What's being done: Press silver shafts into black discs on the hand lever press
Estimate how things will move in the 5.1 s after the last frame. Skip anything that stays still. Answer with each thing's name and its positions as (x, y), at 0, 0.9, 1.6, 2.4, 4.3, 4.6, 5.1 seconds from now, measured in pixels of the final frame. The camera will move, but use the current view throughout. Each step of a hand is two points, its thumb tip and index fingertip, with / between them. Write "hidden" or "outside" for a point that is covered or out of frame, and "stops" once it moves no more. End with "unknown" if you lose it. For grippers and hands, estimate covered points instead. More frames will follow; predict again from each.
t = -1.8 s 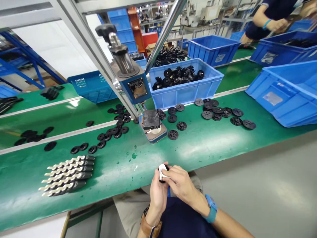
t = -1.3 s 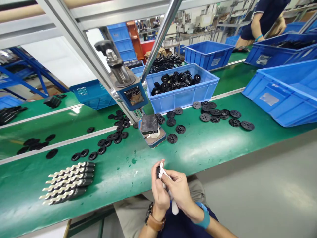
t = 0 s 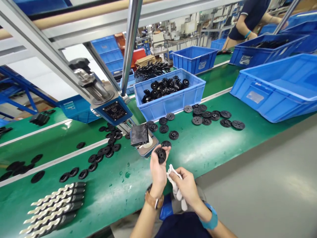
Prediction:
white wiping cloth: (175, 184) (183, 173) (183, 176) (158, 180) (188, 173) stops
black plastic disc: (160, 155) (179, 117) stops
black plastic disc: (174, 135) (175, 132) (164, 164) (156, 175) (179, 126) stops
black plastic disc: (166, 145) (166, 145) (166, 145) (166, 145) hidden (166, 144) (163, 161)
left hand: (153, 151)/(160, 147) (181, 135)/(176, 129) (153, 156)/(164, 154) (150, 176)/(157, 166) (168, 131)/(166, 130) (174, 149)/(171, 141) (165, 155)/(166, 157)
right hand: (169, 170)/(173, 176) (183, 158)/(182, 163) (182, 161)/(180, 160) (159, 179)/(160, 180) (185, 160)/(190, 171) stops

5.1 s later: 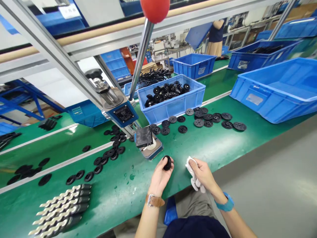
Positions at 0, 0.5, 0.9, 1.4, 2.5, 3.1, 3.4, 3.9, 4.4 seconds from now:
white wiping cloth: (193, 174) (170, 178) (167, 180) (182, 186) (196, 113) (207, 119) (201, 110) (211, 105) (210, 111)
black plastic disc: (167, 163) (165, 173) (163, 173) (174, 166) (171, 135) stops
black plastic disc: hidden hidden hidden hidden hidden (194, 120) (194, 120) (199, 114) (193, 116)
left hand: (169, 156)/(170, 159) (158, 169)/(167, 162) (157, 175)/(163, 165) (168, 163)/(173, 159) (173, 145)/(174, 147) (192, 124)/(191, 121) (193, 124)/(192, 117) (202, 117)/(200, 113) (196, 109)/(197, 112)
right hand: (190, 159)/(193, 171) (169, 174)/(171, 176) (162, 172)/(165, 181) (172, 174)/(182, 183) (193, 113)/(196, 113) (198, 114)/(205, 118) (198, 110)/(200, 113) (210, 102)/(208, 107) (211, 99)/(208, 106)

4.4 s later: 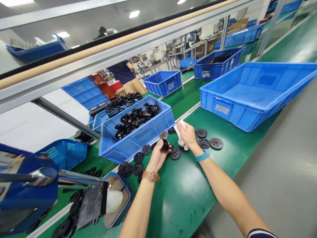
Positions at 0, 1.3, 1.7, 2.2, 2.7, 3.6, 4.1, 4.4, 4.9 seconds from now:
white wiping cloth: (181, 136) (155, 177) (154, 181) (155, 185) (157, 184) (150, 183) (150, 182) (151, 178) (180, 137)
black plastic disc: (165, 145) (150, 188) (152, 192) (153, 197) (143, 197) (141, 181) (141, 179) (142, 179) (145, 173)
left hand: (165, 138)/(168, 140) (138, 183)/(156, 184) (140, 180)/(159, 187) (142, 181)/(161, 195) (129, 183)/(151, 192) (128, 177)/(142, 169) (128, 177)/(139, 169) (131, 175)/(141, 169) (152, 157)/(149, 152)
right hand: (178, 123)/(178, 130) (148, 176)/(155, 177) (146, 184)/(154, 181) (150, 188)/(150, 184) (149, 182)/(153, 180) (145, 182)/(148, 180) (145, 183)/(148, 182) (147, 180)/(150, 177) (178, 125)/(179, 129)

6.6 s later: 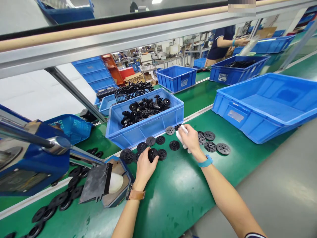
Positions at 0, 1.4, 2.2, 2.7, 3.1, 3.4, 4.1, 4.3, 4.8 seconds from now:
white wiping cloth: (182, 137) (176, 152) (169, 159) (169, 165) (161, 157) (157, 158) (165, 154) (164, 153) (157, 160)
black plastic disc: (174, 145) (165, 150) (158, 154) (158, 156) (155, 160) (156, 163) (155, 161) (154, 160) (155, 163)
left hand: (156, 156)/(151, 147) (169, 154)/(163, 141) (166, 158)/(159, 145) (164, 159)/(157, 147) (147, 157)/(159, 153) (153, 160)/(163, 159) (147, 157)/(160, 154) (147, 154)/(158, 151) (149, 154)/(155, 158)
right hand: (180, 129)/(179, 130) (166, 142)/(170, 148) (159, 146)/(161, 153) (159, 146)/(159, 154) (159, 151)/(152, 146) (154, 159)/(149, 154) (162, 144)/(157, 147) (162, 146)/(156, 143) (155, 154)/(150, 153)

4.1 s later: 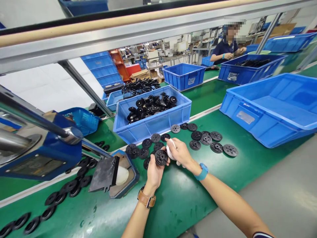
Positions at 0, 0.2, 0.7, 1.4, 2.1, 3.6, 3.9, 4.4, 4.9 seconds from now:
white wiping cloth: (171, 151) (170, 151) (163, 157) (178, 151) (167, 159) (199, 133) (180, 144) (173, 149) (182, 150)
black plastic disc: (195, 145) (195, 145) (195, 145) (195, 145) (195, 145) (176, 147) (170, 150) (169, 152) (164, 153)
left hand: (153, 153)/(166, 151) (153, 150)/(164, 148) (155, 151)/(160, 155) (165, 153)/(162, 145) (167, 161)/(160, 144) (172, 143)/(180, 145) (166, 146)/(171, 146) (165, 147)/(168, 147) (167, 158)/(162, 143)
right hand: (168, 141)/(163, 144) (169, 143)/(162, 140) (161, 151)/(156, 150) (177, 133)/(167, 140) (161, 154)/(160, 156) (208, 120)/(197, 119) (178, 136)/(170, 133) (168, 143)/(171, 151) (179, 131)/(169, 139)

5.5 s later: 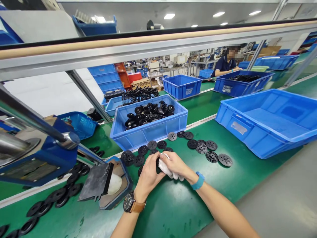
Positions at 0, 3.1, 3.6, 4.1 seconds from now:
white wiping cloth: (167, 169) (201, 171) (169, 196) (158, 187)
black plastic disc: (159, 165) (177, 156) stops
black plastic disc: (212, 157) hidden (163, 183) (160, 179)
right hand: (160, 155)/(161, 163) (196, 164)/(201, 162) (162, 178)/(166, 182) (158, 180)/(158, 171)

